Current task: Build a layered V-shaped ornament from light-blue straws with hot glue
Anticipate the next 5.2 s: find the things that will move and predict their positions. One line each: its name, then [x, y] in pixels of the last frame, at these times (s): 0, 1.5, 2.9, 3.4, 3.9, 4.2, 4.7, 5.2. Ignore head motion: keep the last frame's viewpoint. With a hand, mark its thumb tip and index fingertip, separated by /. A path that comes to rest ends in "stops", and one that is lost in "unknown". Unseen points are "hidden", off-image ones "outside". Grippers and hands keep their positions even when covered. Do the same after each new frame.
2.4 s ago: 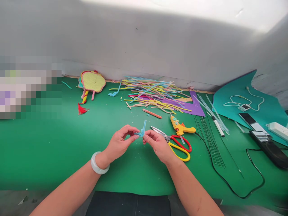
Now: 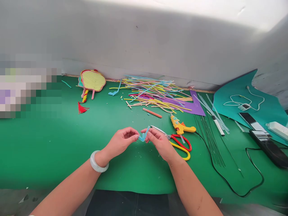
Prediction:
small V-shaped light-blue straw ornament: [143, 138] [141, 141] [141, 140] [144, 135] [141, 137] [138, 136] [136, 137] [135, 137]
left hand: [140, 135]/[139, 137] [140, 137]/[138, 138] [139, 137]/[137, 138] [138, 130]/[137, 133] [139, 132]/[136, 136] [136, 133]/[133, 136] [133, 133]/[129, 136] [128, 139]/[130, 134]
right hand: [147, 132]/[142, 134] [141, 138]/[142, 140] [146, 131]/[146, 134] [150, 127]/[150, 131] [147, 129]/[147, 132] [146, 128]/[145, 129] [147, 128]/[148, 133] [146, 133]/[143, 132]

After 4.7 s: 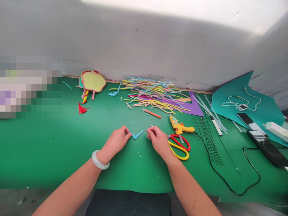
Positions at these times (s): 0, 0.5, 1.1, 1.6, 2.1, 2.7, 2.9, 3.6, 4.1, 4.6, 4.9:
left hand: [133, 133]/[129, 136] [128, 139]/[130, 134] stops
right hand: [147, 128]/[148, 133] [145, 133]/[143, 132] [135, 139]/[135, 135] stops

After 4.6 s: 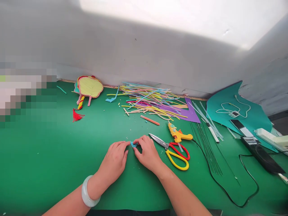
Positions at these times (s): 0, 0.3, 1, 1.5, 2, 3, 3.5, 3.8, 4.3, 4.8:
left hand: [126, 151]/[130, 144] [126, 151]/[131, 144] [126, 150]/[131, 144] [127, 148]/[132, 143] [130, 144]/[134, 144] [130, 141]/[133, 143] stops
right hand: [135, 147]/[134, 144] [135, 148]/[133, 145] [135, 148]/[133, 145] [138, 144]/[137, 140] [139, 143]/[135, 142] stops

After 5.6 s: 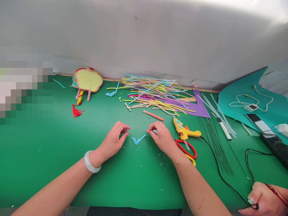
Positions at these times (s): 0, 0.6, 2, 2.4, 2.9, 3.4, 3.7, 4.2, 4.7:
long light-blue straw: [146, 92] [146, 92] [133, 78] [194, 134] [169, 131] [170, 135] [169, 136] [174, 132] [169, 130]
left hand: [127, 132]/[130, 130] [126, 130]/[126, 131] [115, 100]/[115, 103] [142, 144]/[143, 143] [141, 142]/[138, 139] [138, 142]/[136, 144] [138, 142]/[137, 143] [138, 141]/[136, 141] [137, 140]/[134, 143]
right hand: [148, 130]/[149, 132] [147, 129]/[153, 136] [157, 125]/[153, 124] [154, 139]/[147, 137] [156, 131]/[153, 131] [144, 140]/[143, 136] [144, 139]/[143, 138] [143, 138]/[141, 141] [139, 143]/[138, 147]

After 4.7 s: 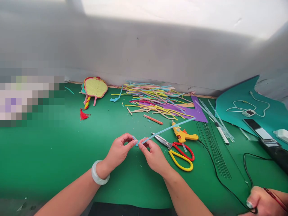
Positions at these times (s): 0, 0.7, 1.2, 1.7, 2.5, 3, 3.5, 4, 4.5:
long light-blue straw: [165, 130] [160, 127] [162, 129] [147, 129] [153, 126] [151, 131] [152, 129] stops
left hand: [137, 140]/[135, 143] [138, 143]/[135, 147] [138, 142]/[135, 145] [138, 140]/[134, 142] [137, 142]/[135, 145] [138, 162]/[140, 156] [143, 173]/[140, 154] [144, 172]/[141, 153] [144, 170]/[141, 152]
right hand: [139, 142]/[138, 146] [138, 148]/[135, 152] [138, 147]/[136, 149] [140, 141]/[139, 146] [144, 139]/[145, 143] [142, 142]/[143, 144] [142, 139]/[143, 141] [143, 136]/[145, 142] [142, 141]/[137, 141]

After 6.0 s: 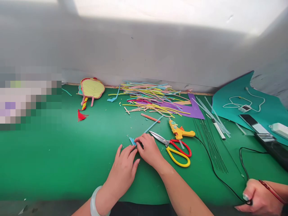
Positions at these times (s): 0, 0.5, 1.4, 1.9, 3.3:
left hand: [136, 159]/[139, 150] [137, 161]/[138, 146] [140, 164]/[138, 147] [139, 163]/[137, 147] [139, 161]/[137, 146]

